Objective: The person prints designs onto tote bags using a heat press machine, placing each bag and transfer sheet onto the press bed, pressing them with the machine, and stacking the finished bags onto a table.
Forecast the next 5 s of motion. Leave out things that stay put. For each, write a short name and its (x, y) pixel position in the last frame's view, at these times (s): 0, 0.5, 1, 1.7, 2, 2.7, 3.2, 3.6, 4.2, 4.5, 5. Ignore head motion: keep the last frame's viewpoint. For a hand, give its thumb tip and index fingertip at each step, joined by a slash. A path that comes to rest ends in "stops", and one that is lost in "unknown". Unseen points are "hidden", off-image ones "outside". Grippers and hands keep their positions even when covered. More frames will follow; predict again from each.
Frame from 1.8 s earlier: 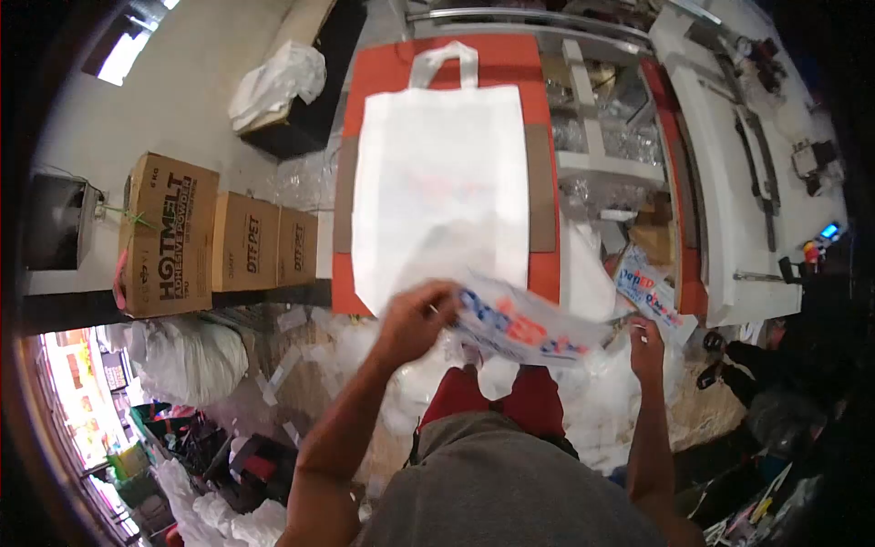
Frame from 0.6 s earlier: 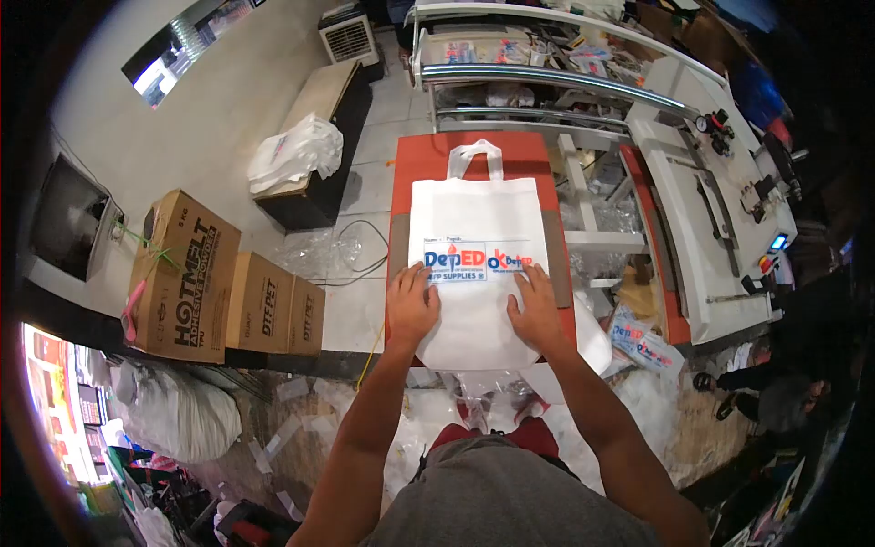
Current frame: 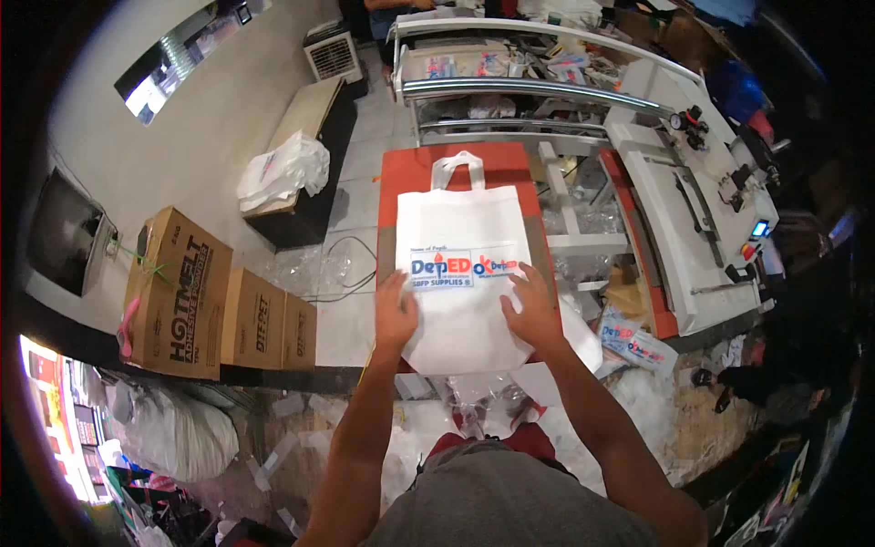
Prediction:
heat press head with control panel: (694, 198) (694, 198) (681, 203) (574, 234) (502, 241) (462, 219) stops
DepED logo transfer sheet: hidden hidden hidden (685, 243) (685, 243) (685, 243) (685, 243) (685, 246) (562, 279) (555, 454) hidden
white tote bag: (581, 342) (581, 342) (581, 342) (581, 342) (581, 342) (564, 358) (568, 341) stops
left hand: (410, 292)/(407, 274) (344, 414)/(343, 414) (373, 438)/(372, 441) (416, 450)/(417, 454) (481, 488)/(478, 489) (537, 531)/(538, 532) (633, 376)/(631, 373) (722, 263)/(719, 254) (578, 321)/(577, 329) (588, 435)/(585, 442) (571, 443)/(566, 446)
right hand: (507, 295)/(514, 273) (724, 267)/(738, 261) (708, 270)/(719, 265) (628, 296)/(626, 290) (566, 321)/(556, 298) (632, 420)/(628, 415) (734, 278)/(734, 275) (718, 263)/(723, 248) (726, 260)/(721, 256) (701, 344)/(698, 346) (594, 347)/(599, 340)

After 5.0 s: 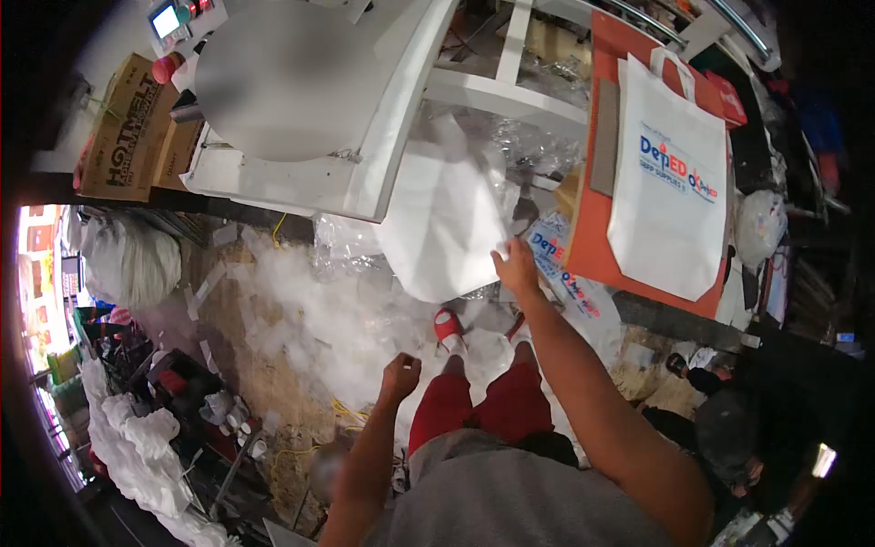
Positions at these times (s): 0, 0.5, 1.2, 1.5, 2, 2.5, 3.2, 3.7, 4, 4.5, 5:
white tote bag: (440, 222) (441, 218) (469, 329) (671, 284) (808, 106) (681, 188) (675, 185) (668, 181) (662, 185) stops
left hand: (417, 356)/(412, 358) (389, 395)/(386, 395) (376, 347)/(350, 311) (561, 137)/(529, 59) (744, 152)/(766, 119) (626, 212)/(630, 186) (636, 216)/(635, 182) (628, 209)/(628, 180) (564, 228)/(561, 199) (459, 354)/(455, 337) (527, 319)/(521, 306)
right hand: (496, 248)/(507, 242) (499, 232)/(511, 229) (548, 353)/(555, 311) (794, 289)/(780, 273) (815, 245)/(823, 224) (719, 264)/(722, 249) (721, 261)/(728, 249) (721, 261)/(727, 250) (724, 322)/(720, 320) (619, 427)/(597, 424) (616, 429)/(593, 425)

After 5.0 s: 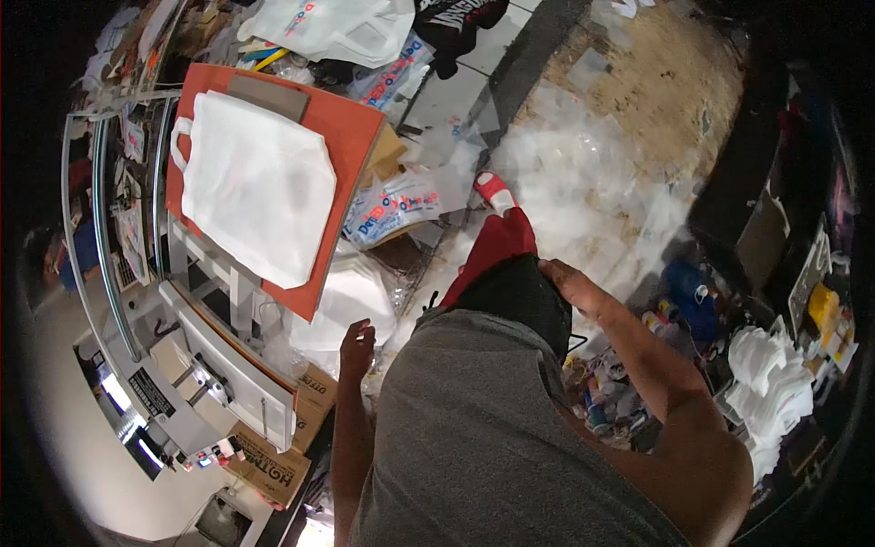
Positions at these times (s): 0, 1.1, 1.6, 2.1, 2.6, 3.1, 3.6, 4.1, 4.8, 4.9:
DepED logo transfer sheet: (399, 205) (399, 205) (399, 205) (399, 205) (399, 205) (399, 205) (399, 205) (399, 205) (410, 259) (412, 268)
left hand: (369, 325)/(367, 317) (387, 330)/(384, 324) (390, 330)/(386, 323) (392, 328)/(389, 322) (392, 328)/(389, 321) (391, 328)/(389, 321) (391, 327)/(389, 321) (395, 326)/(392, 320) (443, 375)/(444, 372) (453, 387)/(449, 382)
right hand: (543, 257)/(535, 271) (548, 256)/(546, 264) (548, 254)/(546, 265) (549, 255)/(546, 264) (547, 254)/(544, 266) (542, 255)/(541, 263) (543, 252)/(542, 264) (544, 254)/(543, 262) (367, 206)/(357, 188) (354, 206)/(342, 190)

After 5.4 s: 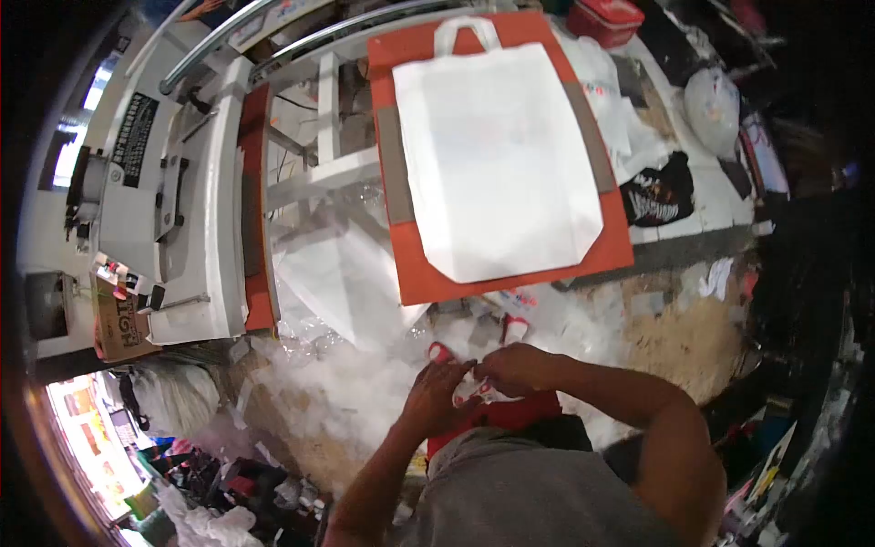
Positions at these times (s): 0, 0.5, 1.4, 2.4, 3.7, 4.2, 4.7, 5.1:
heat press head with control panel: (164, 205) (164, 205) (164, 205) (164, 205) (175, 248) (247, 194) (450, 129) (411, 124)
DepED logo transfer sheet: (479, 388) (503, 159) (493, 136) (498, 136) (481, 149) (481, 149) hidden hidden
left hand: (468, 388)/(465, 359) (424, 167)/(421, 167) (427, 145)/(413, 137) (439, 187)/(429, 157) (413, 466)/(416, 465) (344, 423)/(344, 419) (342, 392)/(345, 391) (297, 381)/(296, 374)
right hand: (494, 380)/(482, 375) (595, 135)/(600, 105) (548, 176)/(554, 143) (547, 177)/(553, 145) (163, 316)/(158, 300) (214, 297)/(243, 269) (412, 222)/(452, 208) (439, 215)/(479, 216)

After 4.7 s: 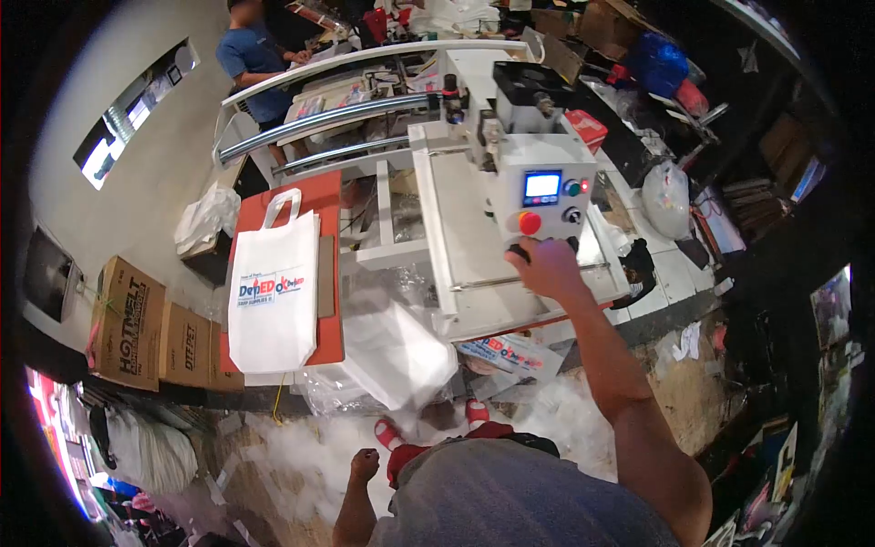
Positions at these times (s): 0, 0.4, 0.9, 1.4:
heat press head with control panel: (522, 212) (506, 206) (470, 184) (425, 189)
left hand: (374, 448)/(374, 448) (323, 439)/(321, 434) (290, 418)/(293, 415) (271, 324)/(270, 319)
right hand: (510, 253)/(524, 250) (522, 250)/(539, 252) (522, 251)/(536, 250) (316, 307)/(322, 293)

